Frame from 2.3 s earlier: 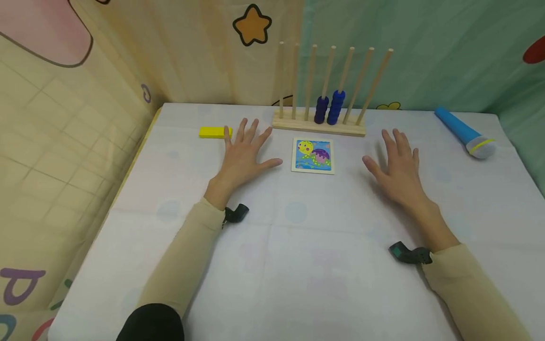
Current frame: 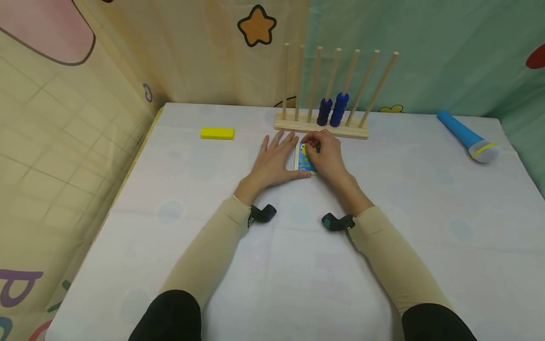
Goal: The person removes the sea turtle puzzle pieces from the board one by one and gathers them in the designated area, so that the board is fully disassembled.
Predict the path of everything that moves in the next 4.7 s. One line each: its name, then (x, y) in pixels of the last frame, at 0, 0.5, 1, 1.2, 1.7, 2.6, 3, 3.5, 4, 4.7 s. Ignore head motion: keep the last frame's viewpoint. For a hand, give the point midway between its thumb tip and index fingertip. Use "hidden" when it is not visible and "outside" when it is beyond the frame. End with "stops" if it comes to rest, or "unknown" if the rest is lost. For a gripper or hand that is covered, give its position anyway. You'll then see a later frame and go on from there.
puzzle piece with yellow turtle head: (304, 148) (304, 148) (304, 148) (304, 148) (304, 148) (304, 148) (304, 147) (307, 145) (333, 142) (351, 147)
right hand: (304, 143) (305, 142) (304, 141) (304, 141) (303, 140) (305, 138) (305, 138) (302, 138) (333, 132) (345, 140)

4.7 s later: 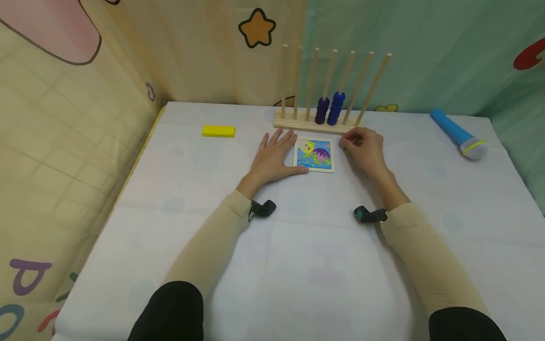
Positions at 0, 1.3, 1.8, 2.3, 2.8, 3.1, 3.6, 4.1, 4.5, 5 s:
blue puzzle piece with yellow tab: (313, 145) (313, 145) (313, 145) (313, 145) (314, 145) (314, 144) (314, 144) (314, 143) (314, 143) (344, 138)
right hand: (342, 138) (306, 144) (305, 144) (306, 140) (307, 140) (309, 139) (309, 138) (309, 142) (310, 140) (342, 131)

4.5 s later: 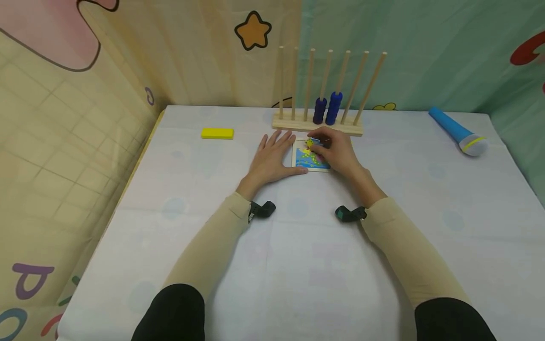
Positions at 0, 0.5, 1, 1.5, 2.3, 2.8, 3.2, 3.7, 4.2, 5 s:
blue puzzle piece with yellow tab: (313, 143) (342, 137) (365, 145) stops
right hand: (308, 140) (340, 131) (365, 138) (368, 136) (326, 138) (317, 147) stops

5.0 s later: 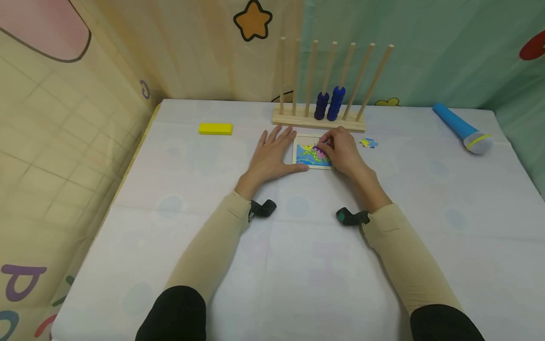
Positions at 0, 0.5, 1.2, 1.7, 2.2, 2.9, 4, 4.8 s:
blue corner puzzle piece: (325, 142) (325, 142) (325, 141) (326, 136) (372, 126) (393, 143) stops
right hand: (320, 144) (319, 143) (319, 141) (323, 132) (378, 117) (397, 123) (301, 144) (299, 146)

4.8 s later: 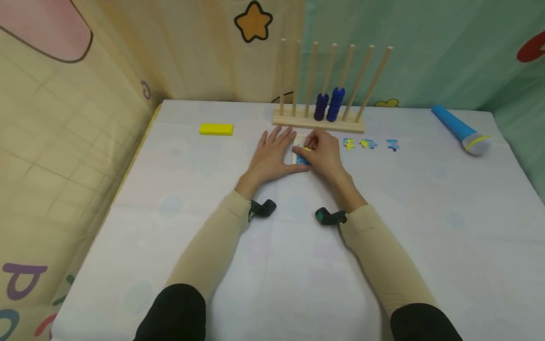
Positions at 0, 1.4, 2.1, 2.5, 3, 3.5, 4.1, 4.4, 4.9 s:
blue puzzle piece with yellow flipper: (303, 151) (325, 143) (351, 150) (352, 152) (352, 155) stops
right hand: (299, 146) (324, 133) (350, 147) (349, 149) (347, 152) (344, 151) (312, 144) stops

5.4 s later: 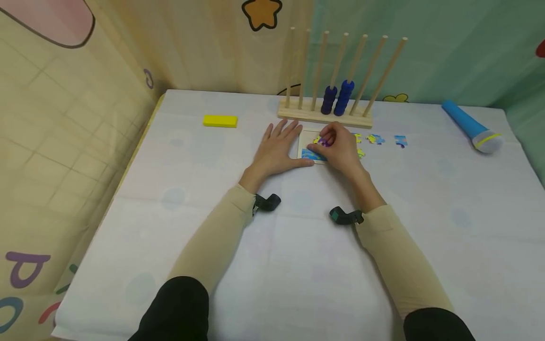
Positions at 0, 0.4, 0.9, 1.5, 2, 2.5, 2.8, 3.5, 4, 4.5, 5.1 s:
yellow and purple center puzzle piece: (321, 141) (320, 139) (332, 139) (365, 145) (372, 149) (377, 153) stops
right hand: (314, 140) (317, 134) (334, 132) (366, 137) (376, 141) (383, 144) (383, 142) (342, 136) (333, 144) stops

